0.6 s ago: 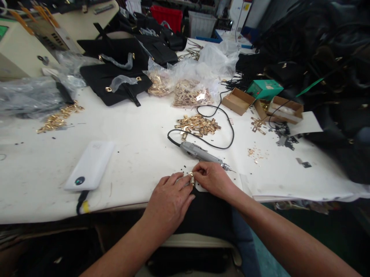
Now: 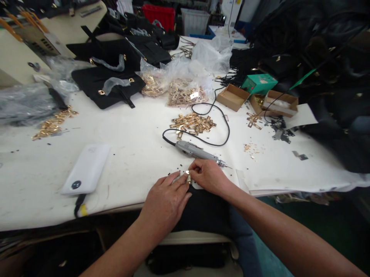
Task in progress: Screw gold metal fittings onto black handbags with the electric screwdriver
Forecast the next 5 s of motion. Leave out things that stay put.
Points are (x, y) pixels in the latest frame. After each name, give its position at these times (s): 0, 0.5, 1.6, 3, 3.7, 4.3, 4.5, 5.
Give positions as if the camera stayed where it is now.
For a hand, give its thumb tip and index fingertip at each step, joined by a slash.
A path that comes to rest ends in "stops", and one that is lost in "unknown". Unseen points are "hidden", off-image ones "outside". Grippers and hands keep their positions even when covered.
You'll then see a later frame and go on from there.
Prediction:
gray electric screwdriver: (197, 152) (197, 152) (317, 134) (273, 144) (211, 154) (213, 155) stops
black handbag with beige lining: (194, 237) (195, 230) (200, 211) (197, 232) (189, 241) stops
right hand: (192, 172)/(190, 175) (196, 165)/(193, 164) (299, 130)/(289, 132) (259, 134)/(250, 142) (193, 152)/(193, 160) (196, 152)/(194, 161) (198, 151)/(196, 160) (197, 153)/(196, 165)

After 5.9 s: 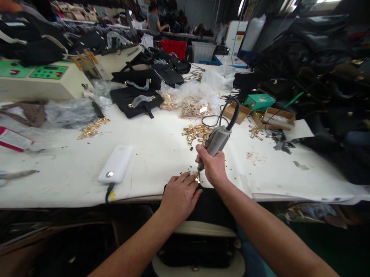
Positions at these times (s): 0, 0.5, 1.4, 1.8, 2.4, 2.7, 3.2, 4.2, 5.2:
gray electric screwdriver: (214, 145) (206, 145) (212, 145) (263, 143) (298, 146) (298, 144) (227, 150) (223, 152) (226, 152)
black handbag with beige lining: (199, 229) (198, 229) (200, 219) (204, 212) (202, 212) (203, 215) (198, 230) stops
left hand: (200, 190)/(200, 183) (200, 190)/(200, 182) (196, 186)/(198, 184) stops
right hand: (199, 146)/(199, 151) (192, 152)/(195, 160) (196, 151)/(197, 150) (248, 141)/(243, 140) (282, 139)/(279, 145) (282, 137)/(277, 145) (213, 147)/(213, 154) (208, 148)/(209, 155) (211, 148)/(211, 155)

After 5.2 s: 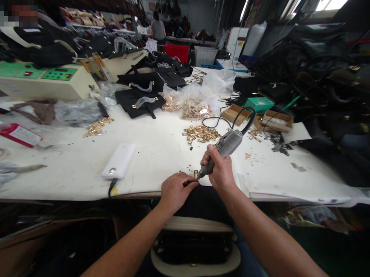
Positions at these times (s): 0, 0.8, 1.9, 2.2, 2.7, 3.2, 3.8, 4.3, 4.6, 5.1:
gray electric screwdriver: (223, 150) (223, 151) (223, 151) (226, 149) (219, 150) (207, 153) (206, 150) (212, 142) (208, 156) (208, 161)
black handbag with beige lining: (195, 225) (195, 224) (195, 224) (195, 224) (196, 224) (195, 224) (196, 224) (195, 227) (195, 227) (198, 232)
left hand: (196, 183)/(197, 183) (196, 182)/(197, 182) (196, 183)/(196, 183) (196, 183)/(194, 182) (197, 183)/(195, 182) (196, 183)/(194, 181) (196, 183)/(194, 180) (196, 184)/(195, 182) (193, 190)/(194, 181) (194, 193)/(194, 183)
right hand: (209, 146)/(209, 153) (209, 148)/(208, 153) (208, 148)/(208, 155) (210, 146)/(210, 152) (201, 150)/(202, 155) (189, 160)/(192, 166) (188, 158)/(192, 160) (211, 154)/(214, 149) (217, 169)/(216, 156) (197, 183)/(201, 185)

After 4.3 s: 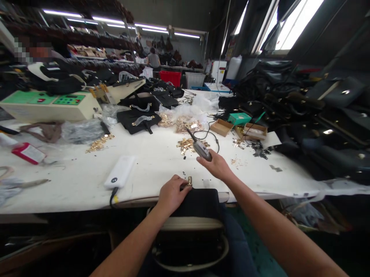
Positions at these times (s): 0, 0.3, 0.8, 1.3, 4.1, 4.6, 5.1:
gray electric screwdriver: (202, 151) (202, 165) (209, 168) stops
black handbag with beige lining: (190, 225) (190, 226) (192, 228) (195, 205) hidden hidden hidden
black handbag with wrapped handle: (139, 120) (139, 120) (139, 120) (139, 120) (123, 112) (170, 184) outside
right hand: (200, 159)/(203, 155) (208, 173)/(206, 162) (190, 184)/(193, 187) (202, 188)/(201, 179) (140, 109)/(142, 109) (178, 116)/(181, 107) (233, 266)/(218, 217)

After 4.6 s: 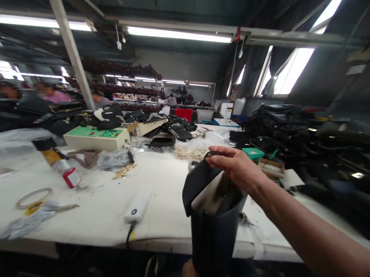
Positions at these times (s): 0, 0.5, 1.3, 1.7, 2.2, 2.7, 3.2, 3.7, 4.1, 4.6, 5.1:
black handbag with wrapped handle: (214, 215) hidden (232, 274) (222, 248) (221, 248) (214, 241) (212, 251) (215, 265) (214, 267) (214, 264) (213, 264)
gold metal fitting: hidden hidden hidden hidden hidden (217, 178) (214, 193) (215, 207) (212, 222) (211, 223) hidden
right hand: (211, 158)/(210, 150) outside/(257, 255) (233, 245)/(227, 260) (251, 231)/(250, 244) (234, 192)/(232, 190) (216, 182)/(215, 180) (217, 196)/(216, 198) (216, 207)/(215, 207) (209, 214)/(205, 220) (209, 215)/(202, 217) (207, 218)/(201, 215)

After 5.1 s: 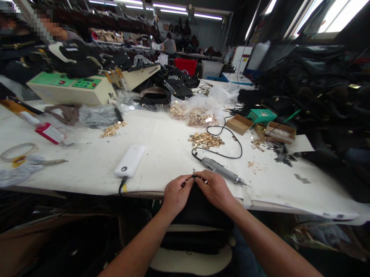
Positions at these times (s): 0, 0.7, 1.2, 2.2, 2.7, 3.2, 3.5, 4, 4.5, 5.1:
gold metal fitting: hidden hidden (193, 178) (197, 179) (198, 178) (199, 179) (200, 180) (200, 179) (200, 180) (200, 183)
left hand: (192, 179)/(196, 176) (193, 178)/(195, 180) (193, 177)/(195, 180) (196, 177)/(196, 181) (196, 183)/(198, 181) stops
right hand: (197, 179)/(191, 175) (198, 177)/(189, 177) (195, 175)/(191, 178) (201, 185)/(196, 180) (201, 185)/(197, 180) (200, 184)/(196, 180) (201, 186)/(196, 176) (202, 186)/(197, 175) (203, 187)/(197, 177) (203, 180)/(198, 181)

